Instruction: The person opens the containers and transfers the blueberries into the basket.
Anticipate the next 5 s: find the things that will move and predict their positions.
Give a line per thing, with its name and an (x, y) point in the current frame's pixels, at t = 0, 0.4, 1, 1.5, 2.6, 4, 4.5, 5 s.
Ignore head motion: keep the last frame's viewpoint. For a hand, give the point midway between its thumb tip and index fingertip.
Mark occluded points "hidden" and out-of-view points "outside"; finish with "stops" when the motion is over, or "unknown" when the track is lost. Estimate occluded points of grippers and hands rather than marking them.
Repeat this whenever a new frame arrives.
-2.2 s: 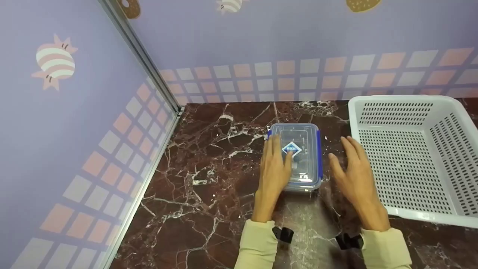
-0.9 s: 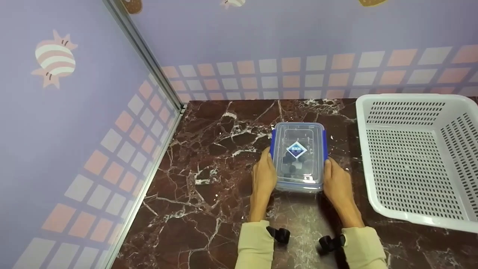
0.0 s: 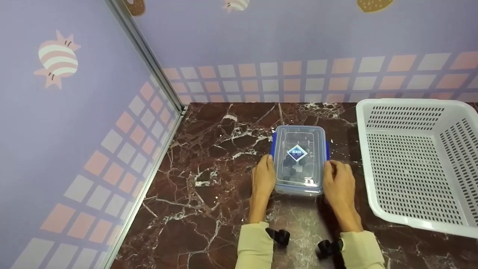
clear plastic lid with blue diamond label: (300, 158) (299, 159) (299, 159) (299, 159) (247, 162) (237, 180) stops
left hand: (268, 153) (264, 159) (269, 151) (271, 152) (220, 157) (213, 175) (212, 176) (212, 173)
right hand: (327, 159) (323, 160) (323, 160) (322, 158) (264, 167) (249, 190) (250, 187) (246, 184)

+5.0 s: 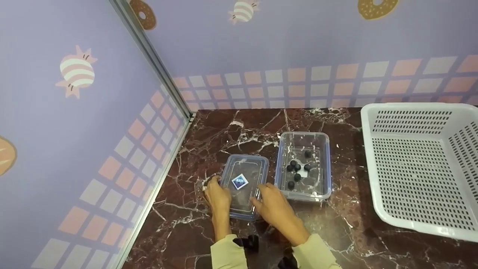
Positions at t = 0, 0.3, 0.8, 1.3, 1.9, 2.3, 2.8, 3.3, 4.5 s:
blueberry: (291, 185) (291, 185) (291, 185) (291, 185) (291, 184) (290, 183) (293, 175) (306, 166) (381, 150)
left hand: (219, 178) (228, 167) (266, 167) (275, 170) stops
right hand: (252, 189) (265, 173) (286, 167) (288, 174) (288, 179) (286, 179) (290, 167) (303, 158) (379, 142)

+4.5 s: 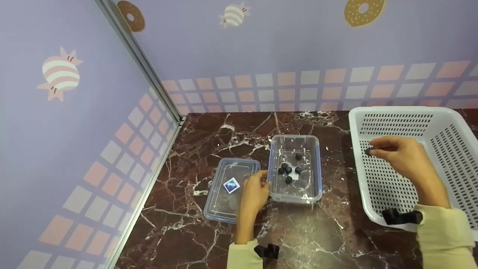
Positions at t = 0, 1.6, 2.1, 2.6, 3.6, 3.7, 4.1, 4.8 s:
blueberry: (369, 152) hidden (387, 170) stops

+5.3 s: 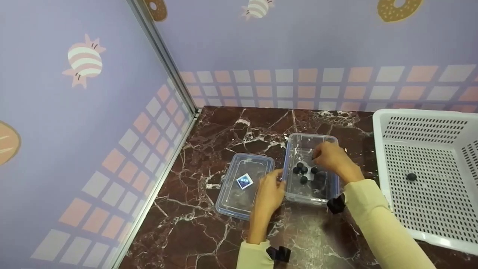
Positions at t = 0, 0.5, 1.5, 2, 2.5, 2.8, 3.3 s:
blueberry: (314, 170) (313, 170) (311, 163) (316, 157) (334, 154) (345, 151) (374, 145)
right hand: (311, 158) (310, 164) (307, 158) (315, 152) (329, 148) (340, 144) (368, 139)

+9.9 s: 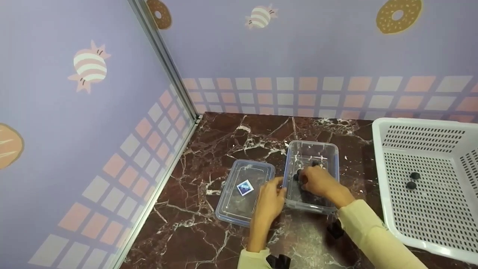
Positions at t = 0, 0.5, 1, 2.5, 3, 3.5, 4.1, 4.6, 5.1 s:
blueberry: (304, 187) (303, 186) (304, 183) (347, 162) (368, 160) (394, 157) (406, 169) (406, 175) (406, 178)
right hand: (300, 182) (299, 183) (300, 179) (343, 156) (362, 153) (386, 151) (401, 162) (403, 168) (401, 172)

